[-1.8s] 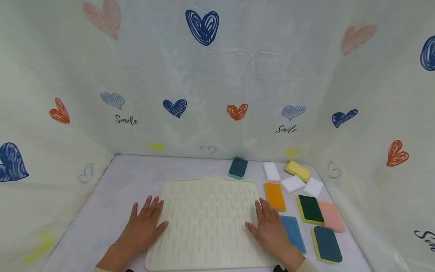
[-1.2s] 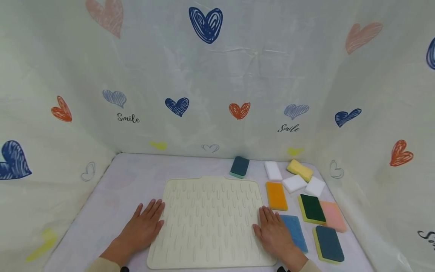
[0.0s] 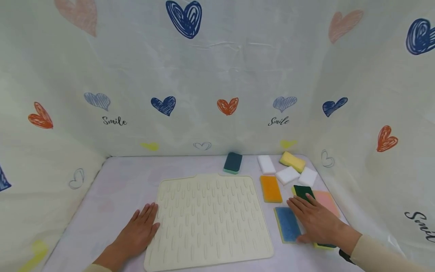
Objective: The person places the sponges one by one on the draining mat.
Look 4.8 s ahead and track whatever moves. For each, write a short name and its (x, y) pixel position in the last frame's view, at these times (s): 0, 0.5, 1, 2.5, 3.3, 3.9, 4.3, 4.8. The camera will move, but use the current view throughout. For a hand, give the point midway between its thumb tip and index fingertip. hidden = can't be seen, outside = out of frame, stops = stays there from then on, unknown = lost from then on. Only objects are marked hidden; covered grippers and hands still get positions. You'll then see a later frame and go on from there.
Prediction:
light blue and yellow sponge: (287, 224) (287, 224) (288, 213) (217, 193) (184, 196) (173, 197) stops
right hand: (291, 225) (288, 230) (288, 217) (218, 195) (183, 198) (172, 198) (168, 197) (168, 197)

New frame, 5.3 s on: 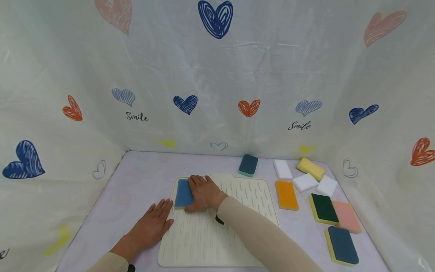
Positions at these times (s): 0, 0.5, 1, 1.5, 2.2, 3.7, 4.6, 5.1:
orange sponge: (286, 195) (286, 195) (286, 195) (286, 195) (286, 195) (277, 183) (240, 183) (220, 189)
right hand: (183, 195) (187, 194) (220, 188) (269, 189) (289, 197) (278, 184) (240, 184) (220, 189)

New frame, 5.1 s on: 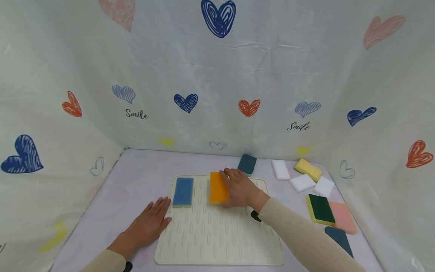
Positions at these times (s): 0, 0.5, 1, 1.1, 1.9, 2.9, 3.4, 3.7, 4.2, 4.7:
orange sponge: (219, 188) (208, 191) (204, 193) stops
right hand: (219, 188) (208, 192) (203, 193) (203, 193) (202, 193) (203, 194) (203, 194) (202, 193) (206, 195) (237, 201)

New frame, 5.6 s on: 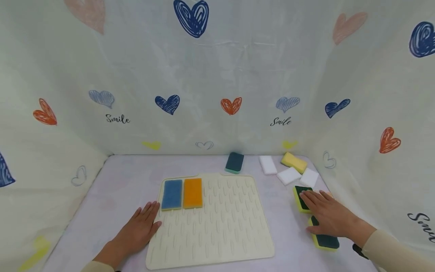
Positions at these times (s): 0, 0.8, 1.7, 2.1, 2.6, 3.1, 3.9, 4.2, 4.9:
dark blue and yellow sponge: (324, 233) (324, 233) (323, 230) (312, 224) (289, 206) (249, 187) (218, 190) (215, 191) (214, 191)
right hand: (303, 216) (325, 236) (322, 233) (312, 229) (290, 210) (247, 191) (216, 191) (213, 193) (212, 192)

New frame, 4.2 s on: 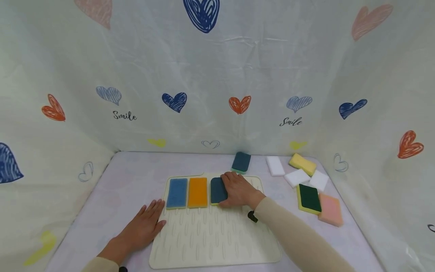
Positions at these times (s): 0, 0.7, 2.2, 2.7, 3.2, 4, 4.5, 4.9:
right hand: (218, 193) (217, 192) (217, 192) (217, 191) (217, 192) (218, 188) (241, 168) (244, 164)

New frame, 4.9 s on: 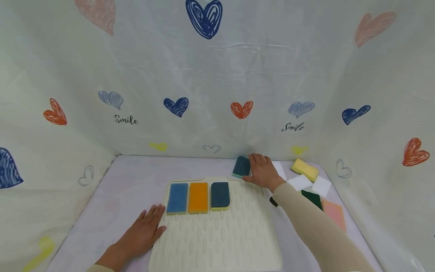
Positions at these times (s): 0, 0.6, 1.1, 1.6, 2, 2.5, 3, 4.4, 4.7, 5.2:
dark teal and mint sponge: (242, 167) (241, 166) (241, 166) (245, 167) (247, 171) (247, 187) (241, 195) stops
right hand: (245, 169) (241, 168) (241, 168) (246, 168) (248, 173) (245, 188) (240, 195) stops

